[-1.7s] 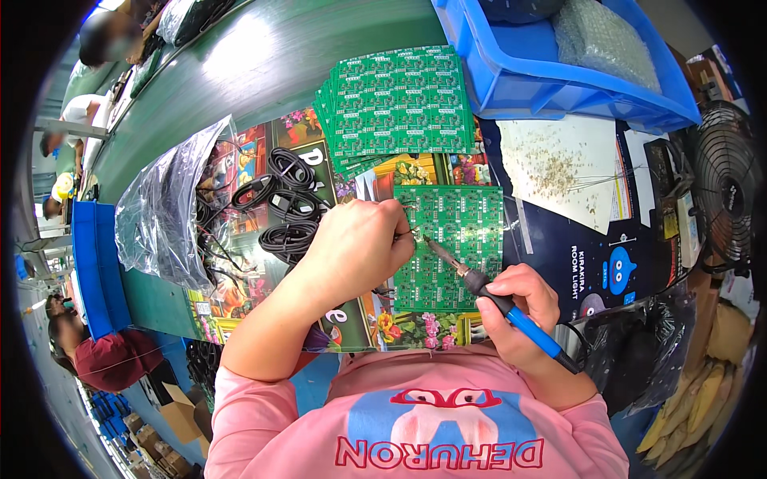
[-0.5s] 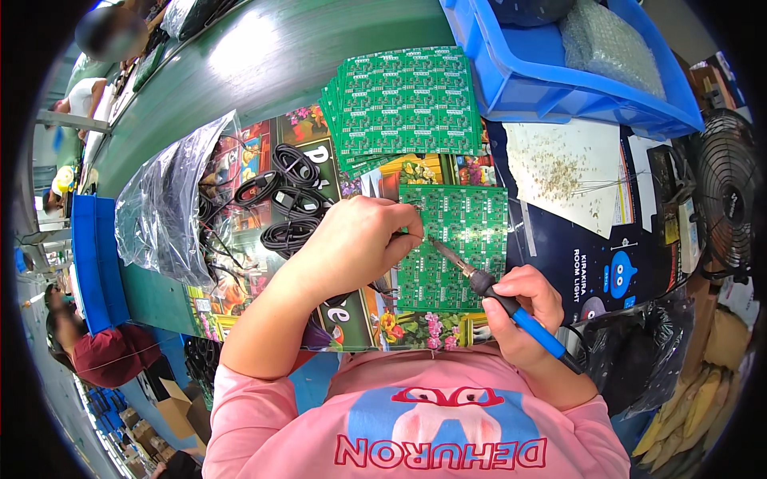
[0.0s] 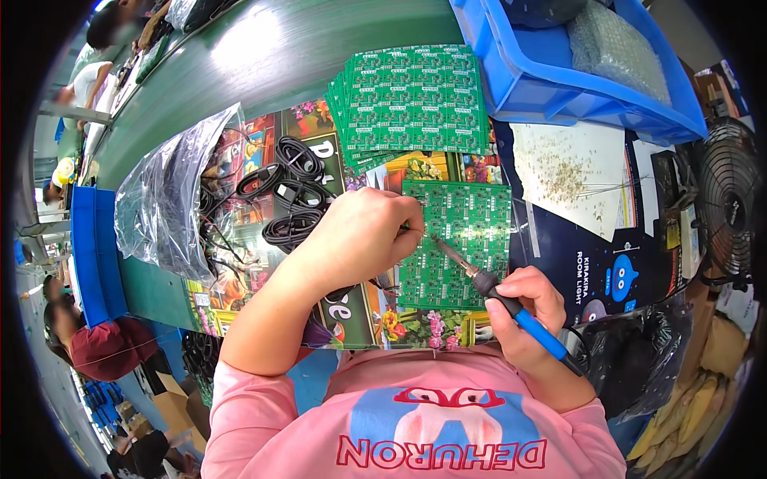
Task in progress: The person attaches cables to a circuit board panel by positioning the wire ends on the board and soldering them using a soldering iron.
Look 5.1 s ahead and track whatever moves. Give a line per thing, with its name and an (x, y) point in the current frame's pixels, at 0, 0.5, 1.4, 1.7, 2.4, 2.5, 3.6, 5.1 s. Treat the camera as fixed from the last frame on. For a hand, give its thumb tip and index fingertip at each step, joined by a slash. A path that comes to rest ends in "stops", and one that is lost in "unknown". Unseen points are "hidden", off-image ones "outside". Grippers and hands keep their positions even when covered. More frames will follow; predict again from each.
blue-handled soldering iron: (500, 296) (495, 297) (500, 300) (504, 295) (514, 287) (512, 286) (514, 293) (516, 297)
coiled black USB cable: (260, 182) (260, 182) (260, 182) (260, 182) (264, 180) (264, 176) (293, 204) (302, 212)
left hand: (408, 236)/(408, 230) (404, 238)/(402, 232) (403, 240)/(400, 235) (402, 235)/(400, 230) (256, 196)/(250, 164) (253, 195)/(246, 166) (253, 232)/(262, 214) (325, 317)/(342, 302)
right hand: (484, 300)/(502, 289) (477, 302)/(496, 289) (484, 303)/(502, 292) (489, 298)/(507, 286) (505, 296)/(521, 282) (504, 295)/(520, 281) (500, 297)/(517, 284) (501, 302)/(518, 289)

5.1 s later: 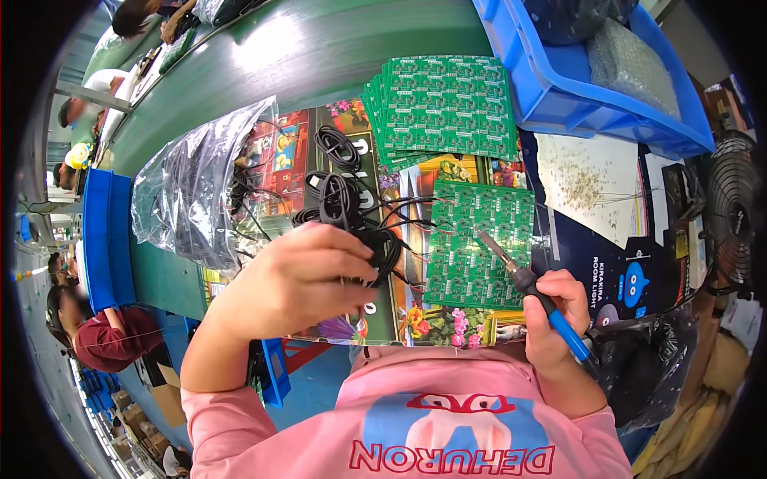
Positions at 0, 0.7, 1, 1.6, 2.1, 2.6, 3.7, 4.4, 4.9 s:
blue-handled soldering iron: (536, 293) (544, 277) (536, 246) (511, 250) (517, 253) (496, 261) (518, 277) (518, 308) (510, 312)
coiled black USB cable: (336, 201) (327, 187) stops
thin solder wire: hidden (460, 255) (460, 255) (464, 252) (466, 252) (454, 252) (449, 258) (442, 254) (441, 253)
left hand: (354, 305)/(373, 289) (442, 264)/(442, 254) (442, 266)/(437, 261) (449, 264)/(442, 259) (453, 259)/(445, 253) (457, 258)/(448, 254) (434, 262)/(432, 256) (427, 257)/(423, 254) (425, 257)/(422, 252)
right hand: (522, 299)/(538, 285) (512, 321)/(530, 285) (487, 269)/(511, 257) (473, 269)/(488, 258) (481, 276)/(496, 261) (467, 282)/(476, 270) (490, 291)/(500, 280) (507, 316)/(523, 299) (500, 320)/(511, 306)

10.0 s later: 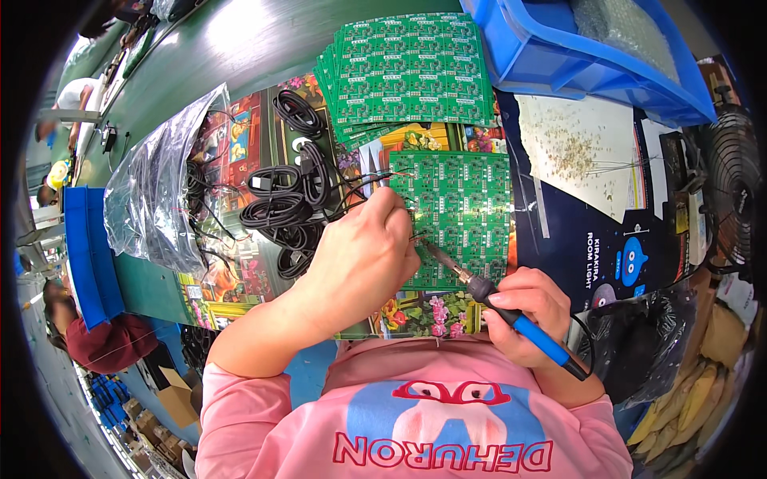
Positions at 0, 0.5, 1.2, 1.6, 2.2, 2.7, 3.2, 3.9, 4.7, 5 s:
blue-handled soldering iron: (496, 302) (502, 301) (500, 299) (491, 299) (486, 301) (496, 302) (498, 300) (491, 306) (499, 305) (517, 290)
right hand: (480, 311)/(494, 296) (487, 307)/(501, 294) (488, 306)/(501, 291) (476, 308)/(488, 292) (474, 309)/(482, 301) (482, 309)/(495, 299) (485, 308)/(497, 297) (478, 314)/(488, 302) (484, 313)/(497, 303) (498, 304)/(516, 288)

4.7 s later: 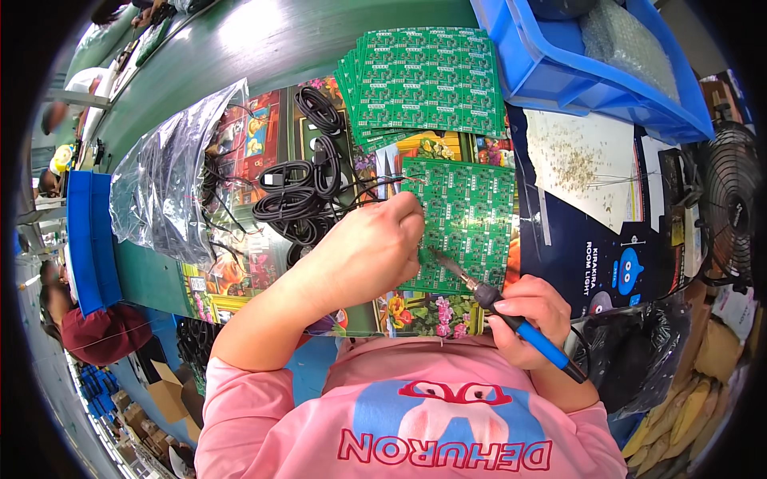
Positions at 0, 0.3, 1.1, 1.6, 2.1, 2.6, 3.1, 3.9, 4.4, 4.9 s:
blue-handled soldering iron: (502, 308) (519, 294) (528, 278) (524, 282) (518, 288) (517, 273) (495, 236) (486, 242) stops
thin solder wire: hidden hidden hidden hidden hidden (445, 245) (443, 253) (451, 259) stops
right hand: (487, 315)/(500, 305) (500, 307)/(519, 291) (519, 293)/(533, 280) (517, 295)/(529, 281) (506, 296)/(521, 284) (482, 302)/(495, 282) (458, 262)/(470, 241) (455, 265)/(467, 250) (459, 265)/(471, 253) (462, 264)/(468, 251)

